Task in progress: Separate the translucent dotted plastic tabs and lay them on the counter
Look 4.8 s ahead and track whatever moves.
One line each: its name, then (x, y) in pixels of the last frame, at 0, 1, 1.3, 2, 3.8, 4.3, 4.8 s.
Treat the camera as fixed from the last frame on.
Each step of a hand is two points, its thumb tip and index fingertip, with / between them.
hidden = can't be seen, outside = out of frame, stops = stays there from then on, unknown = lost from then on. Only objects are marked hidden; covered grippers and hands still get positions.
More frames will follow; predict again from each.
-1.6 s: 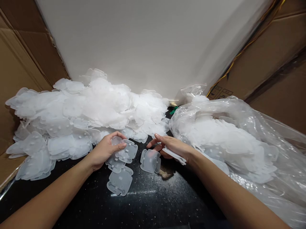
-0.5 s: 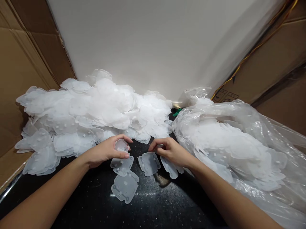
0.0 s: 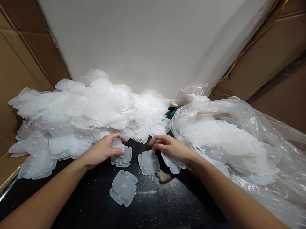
small bunch of dotted plastic tabs: (118, 146) (126, 151) (117, 143) (121, 143) (125, 149) (121, 150) (121, 150)
stack of translucent plastic tabs: (173, 163) (166, 170) (171, 168) (178, 156) hidden hidden hidden
translucent dotted plastic tab: hidden (136, 156) (145, 161) (146, 159) hidden hidden hidden
translucent dotted plastic tab: hidden hidden hidden hidden hidden (140, 145) (148, 150)
left hand: (127, 153)/(127, 144) (136, 150)/(134, 145) (128, 139)/(124, 131) (128, 136)/(125, 135) (128, 142)/(129, 136) (126, 136)/(129, 133) (124, 132)/(128, 135)
right hand: (154, 147)/(151, 147) (142, 153)/(142, 151) (154, 155)/(147, 158) (156, 138)/(160, 143) (200, 111)/(203, 107) (145, 140)/(143, 142) (147, 145)/(148, 141)

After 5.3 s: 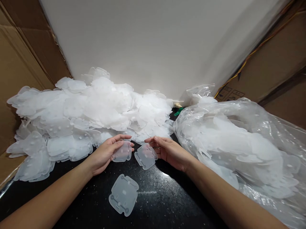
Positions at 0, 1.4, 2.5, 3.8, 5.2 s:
large translucent plastic tab: (124, 195) (124, 195) (130, 171) (131, 164) hidden
left hand: (127, 140)/(130, 138) (113, 127)/(133, 136) (132, 163)/(135, 161) (121, 135)/(124, 127) (127, 172)/(122, 169)
right hand: (151, 136)/(146, 142) (147, 153)/(151, 151) (147, 147)/(157, 147) (141, 155)/(146, 153) (148, 152)/(145, 146)

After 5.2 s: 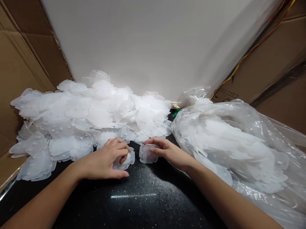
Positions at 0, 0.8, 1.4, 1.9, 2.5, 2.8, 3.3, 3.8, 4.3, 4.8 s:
translucent dotted plastic tab: (149, 153) (150, 150) (147, 162) (153, 158) (162, 169) (154, 172) (149, 170) (147, 162) (148, 162) (144, 161)
bunch of dotted plastic tabs: (124, 159) (124, 159) (121, 161) (116, 166) (116, 166) (116, 166) (116, 166) (116, 166) (116, 166) (116, 160)
translucent plastic tab: hidden hidden hidden (135, 151) (136, 157) (134, 152) (110, 152) (114, 152) (114, 148) (116, 160)
left hand: (127, 170)/(122, 167) (130, 165)/(129, 158) (131, 152)/(128, 156) (133, 141)/(135, 146) (135, 146)/(139, 148) (131, 142)/(134, 145) (117, 137)/(118, 140) (118, 141)/(121, 139) (114, 140)/(117, 135) (121, 142)/(127, 143)
right hand: (147, 150)/(144, 146) (151, 136)/(149, 142) (150, 148)/(148, 149) (149, 152)/(148, 145) (148, 156)/(147, 157) (147, 155)/(146, 156) (147, 154)/(145, 155) (161, 150)/(159, 154) (157, 145)/(153, 147) (144, 162)/(143, 149)

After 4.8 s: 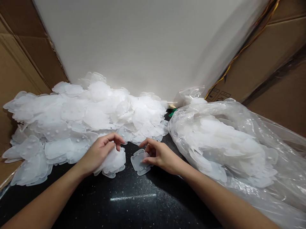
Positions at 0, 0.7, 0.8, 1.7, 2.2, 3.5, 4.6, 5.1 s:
translucent dotted plastic tab: (141, 162) (136, 152) (136, 152) hidden hidden hidden hidden hidden
bunch of dotted plastic tabs: (113, 162) (98, 160) (98, 160) (98, 160) (108, 167) (112, 170) (112, 163) (126, 163)
translucent plastic tab: (113, 162) (118, 183) (121, 185) (121, 152) (141, 157) (137, 169) (138, 167) hidden
left hand: (117, 144)/(124, 144) (132, 147)/(126, 160) (133, 147)/(127, 160) (126, 146)/(125, 145) (119, 163)/(120, 160) (129, 155)/(135, 149) (117, 152)/(108, 155) (131, 155)/(132, 146)
right hand: (141, 163)/(140, 150) (126, 173)/(130, 172) (120, 181)/(127, 173) (127, 157)/(126, 142) (143, 152)/(137, 149) (136, 162)/(133, 154) (137, 153)/(137, 155) (150, 144)/(153, 149)

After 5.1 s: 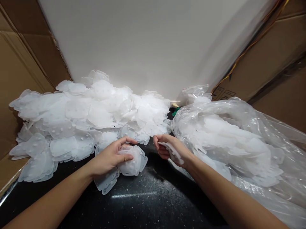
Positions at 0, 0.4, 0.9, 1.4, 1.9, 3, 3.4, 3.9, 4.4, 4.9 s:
bunch of dotted plastic tabs: (132, 160) (133, 160) (126, 161) (127, 161) (128, 162) (135, 162) (125, 149) stops
stack of translucent plastic tabs: (172, 153) (167, 163) (171, 157) (171, 154) (172, 154) (164, 168) (174, 164) (173, 160) stops
translucent dotted plastic tab: hidden (143, 156) (144, 150) (150, 155) (150, 156) hidden hidden hidden hidden hidden
left hand: (137, 152)/(137, 144) (136, 157)/(140, 147) (130, 152)/(135, 144) (127, 164)/(138, 147) (130, 160)/(137, 148) (134, 157)/(139, 142) (128, 142)/(128, 132) (128, 143)/(128, 133) (124, 147)/(129, 133) (124, 147)/(129, 133)
right hand: (155, 142)/(157, 147) (144, 151)/(147, 156) (150, 142)/(152, 149) (151, 140)/(154, 144) (151, 139)/(153, 144) (142, 153)/(146, 157) (152, 152)/(152, 148) (151, 143)/(149, 147) (153, 149)/(151, 150) (151, 150)/(151, 150)

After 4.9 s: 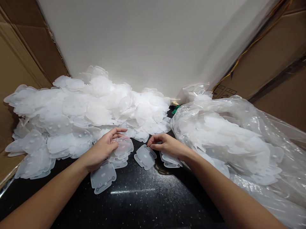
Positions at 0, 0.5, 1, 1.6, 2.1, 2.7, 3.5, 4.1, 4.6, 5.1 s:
bunch of dotted plastic tabs: (123, 148) (123, 147) (133, 156) (133, 156) (119, 156) (119, 159) (128, 154) (121, 151) (116, 152) (118, 150)
stack of translucent plastic tabs: (171, 160) (170, 161) (166, 163) (164, 166) (167, 162) (167, 163) (164, 160) (166, 159) (164, 156) (168, 146)
translucent dotted plastic tab: hidden hidden hidden hidden (140, 151) (139, 152) (149, 155) hidden hidden hidden
translucent dotted plastic tab: hidden hidden hidden hidden hidden hidden hidden (141, 152) (147, 156) (152, 151)
left hand: (122, 145)/(127, 131) (121, 146)/(128, 132) (133, 154)/(137, 137) (133, 154)/(136, 135) (119, 150)/(124, 143) (118, 157)/(123, 149) (131, 147)/(133, 139) (119, 150)/(128, 135) (115, 148)/(125, 138) (119, 145)/(125, 136)
right hand: (150, 148)/(149, 148) (151, 150)/(148, 148) (143, 146)/(148, 149) (140, 151)/(144, 158) (145, 148)/(148, 152) (144, 149)/(147, 151) (146, 147)/(146, 144) (145, 148)/(149, 149) (150, 146)/(150, 149) (161, 131)/(155, 126)

